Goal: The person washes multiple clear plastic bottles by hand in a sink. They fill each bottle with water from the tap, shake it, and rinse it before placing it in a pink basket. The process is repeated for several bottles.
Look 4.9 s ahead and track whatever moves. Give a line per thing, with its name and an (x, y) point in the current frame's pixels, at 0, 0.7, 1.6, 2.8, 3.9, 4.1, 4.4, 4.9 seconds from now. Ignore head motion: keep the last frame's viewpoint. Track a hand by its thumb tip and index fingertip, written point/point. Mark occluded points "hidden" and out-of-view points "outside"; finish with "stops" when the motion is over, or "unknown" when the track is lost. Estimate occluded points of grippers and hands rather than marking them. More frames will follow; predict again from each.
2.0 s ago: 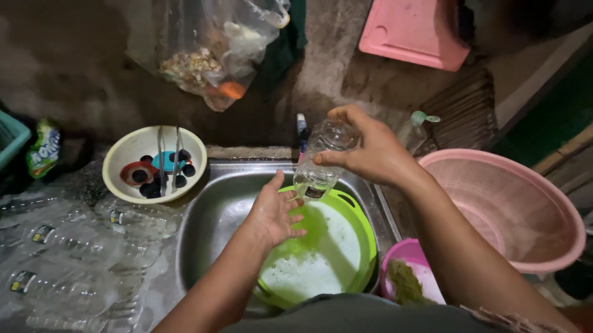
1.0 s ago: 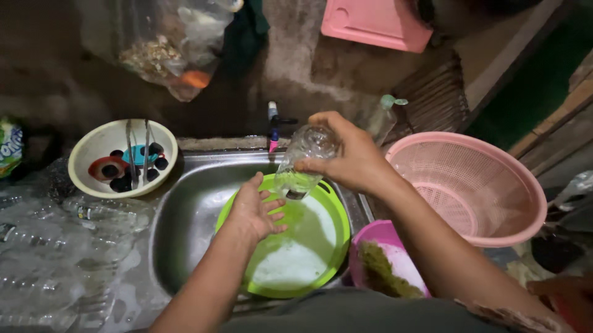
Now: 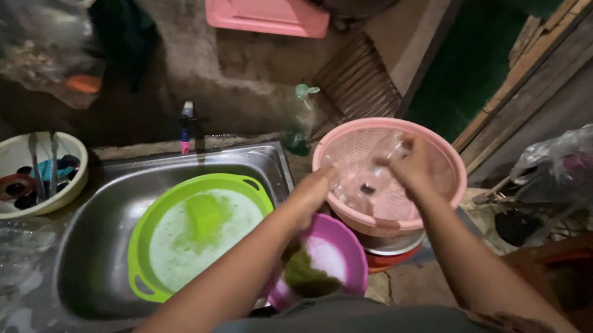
clear plastic bottle: (380, 168) (354, 189) (357, 196) stops
clear plastic bottle: hidden hidden hidden hidden (33, 220) (124, 199) (182, 181) (200, 182)
left hand: (334, 168)/(339, 170) (341, 180)/(338, 177) (240, 186)/(228, 181) outside (51, 204)/(4, 234) (122, 187)/(98, 204) (189, 184)/(192, 183) (204, 190)/(203, 187)
right hand: (375, 162)/(401, 140) (354, 199)/(361, 175) (247, 202)/(247, 178) (55, 234)/(68, 218) (138, 206)/(146, 201) (175, 185)/(180, 181) (210, 147)/(217, 136) (211, 136)/(214, 123)

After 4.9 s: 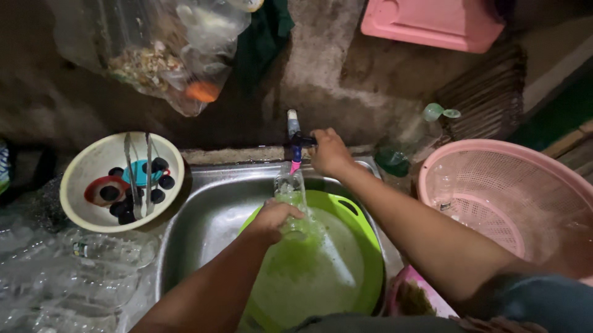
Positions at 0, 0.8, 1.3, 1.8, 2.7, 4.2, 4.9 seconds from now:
clear plastic bottle: (292, 202) (265, 181) (266, 182) (309, 195) (281, 184) (304, 213) (303, 216)
left hand: (299, 213)/(293, 207) (283, 174)/(283, 183) (281, 172)/(290, 178) (285, 169)/(295, 174) (241, 176)/(252, 187) (297, 181)/(299, 182) (304, 179)/(304, 179)
right hand: (311, 151)/(314, 134) (301, 186)/(304, 176) (286, 181)/(292, 172) (322, 197)/(322, 186) (311, 169)/(304, 177) (305, 224)/(311, 209) (301, 222)/(309, 206)

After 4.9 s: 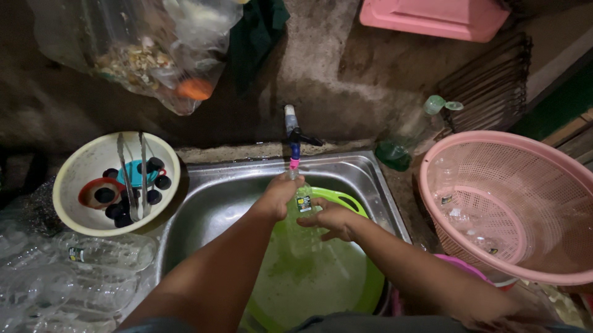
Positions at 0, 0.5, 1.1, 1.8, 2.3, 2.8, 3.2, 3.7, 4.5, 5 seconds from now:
clear plastic bottle: (302, 215) (298, 210) (292, 213) (293, 213) (291, 214) (292, 224) (290, 229) (274, 204) (278, 180) (264, 210)
left hand: (303, 177)/(302, 176) (312, 199)/(310, 199) (306, 206)/(297, 199) (306, 205)/(298, 196) (304, 205)/(291, 195) (304, 219)/(290, 205) (304, 227)/(293, 201) (234, 216)/(265, 218) (275, 178)/(239, 135) (219, 215)/(250, 205)
right hand: (299, 222)/(308, 204) (303, 218)/(310, 200) (315, 147)/(315, 139) (316, 146)/(313, 144) (315, 147)/(313, 146) (323, 136)/(329, 137) (286, 193)/(286, 176) (269, 184)/(271, 155) (312, 198)/(293, 198) (298, 171)/(298, 135)

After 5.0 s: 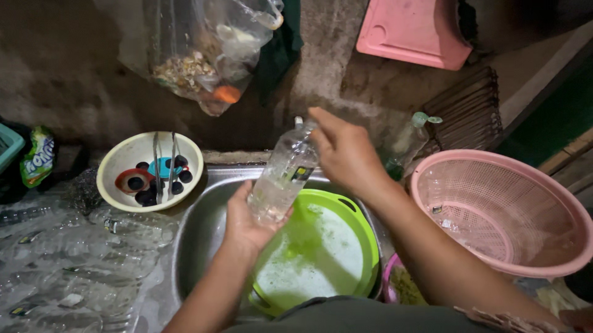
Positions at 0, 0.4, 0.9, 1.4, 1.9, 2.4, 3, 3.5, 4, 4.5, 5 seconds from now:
clear plastic bottle: (286, 176) (290, 165) (297, 152) (288, 169) (290, 150) (295, 153) (290, 170) (291, 144) (292, 146) (290, 158) (292, 140)
left hand: (249, 182)/(273, 180) (250, 159)/(250, 155) (297, 132)/(274, 104) (260, 184)/(280, 177) (251, 124)/(242, 120) (267, 115)/(253, 115) (257, 178)/(277, 174) (289, 119)/(259, 98) (241, 132)/(247, 138) (245, 167)/(272, 166) (292, 123)/(259, 93)
right hand: (316, 137)/(317, 116) (344, 139)/(341, 131) (327, 173)/(316, 167) (318, 125)/(319, 100) (341, 152)/(332, 149) (343, 159)/(327, 157) (319, 121)/(320, 98) (321, 165)/(307, 164) (352, 132)/(344, 123) (330, 118)/(330, 94) (319, 179)/(307, 173)

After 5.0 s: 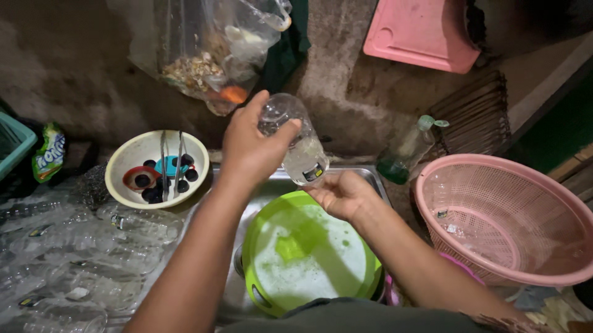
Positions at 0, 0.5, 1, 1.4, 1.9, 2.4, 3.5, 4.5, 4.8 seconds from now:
clear plastic bottle: (295, 141) (285, 153) (288, 148) (297, 148) (306, 158) (294, 155) (295, 146) (297, 208) (297, 204)
left hand: (294, 123)/(262, 93) (235, 162)/(261, 158) (237, 139)/(246, 144) (301, 137)/(280, 100) (257, 158)/(287, 164) (250, 149)/(267, 153) (307, 121)/(287, 91) (309, 224)/(287, 201) (305, 222)/(280, 198)
right hand: (321, 180)/(309, 174) (335, 123)/(334, 103) (341, 126)/(338, 121) (319, 170)/(306, 164) (346, 109)/(346, 91) (341, 113)/(338, 96) (315, 172)/(300, 166) (317, 156)/(316, 154) (323, 150)/(323, 134)

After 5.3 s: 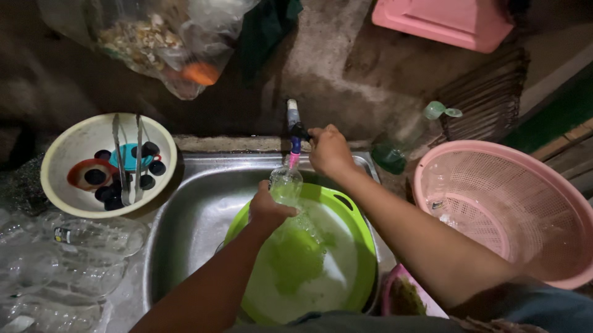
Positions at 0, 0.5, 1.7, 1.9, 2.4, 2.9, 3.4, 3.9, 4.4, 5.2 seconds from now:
clear plastic bottle: (283, 196) (283, 197) (283, 207) (273, 180) (271, 164) (271, 194) (253, 157) (273, 168) (261, 194) (279, 166)
black tap handle: (306, 133) (306, 135) hidden hidden (311, 148) (311, 148) (311, 148) (311, 148) hidden hidden
left hand: (296, 211)/(268, 184) (297, 214)/(266, 183) (247, 200)/(260, 195) (218, 187)/(243, 181) (282, 165)/(233, 111) (233, 204)/(278, 199) (203, 137)/(178, 117) (247, 167)/(210, 118) (228, 202)/(261, 193) (277, 200)/(259, 121)
right hand: (313, 142)/(310, 132) (312, 141)/(310, 133) (290, 160)/(290, 130) (319, 132)/(323, 108) (305, 186)/(288, 181) (291, 148)/(286, 109) (328, 149)/(317, 151) (326, 159)/(311, 156) (285, 147)/(276, 113) (314, 166)/(299, 160)

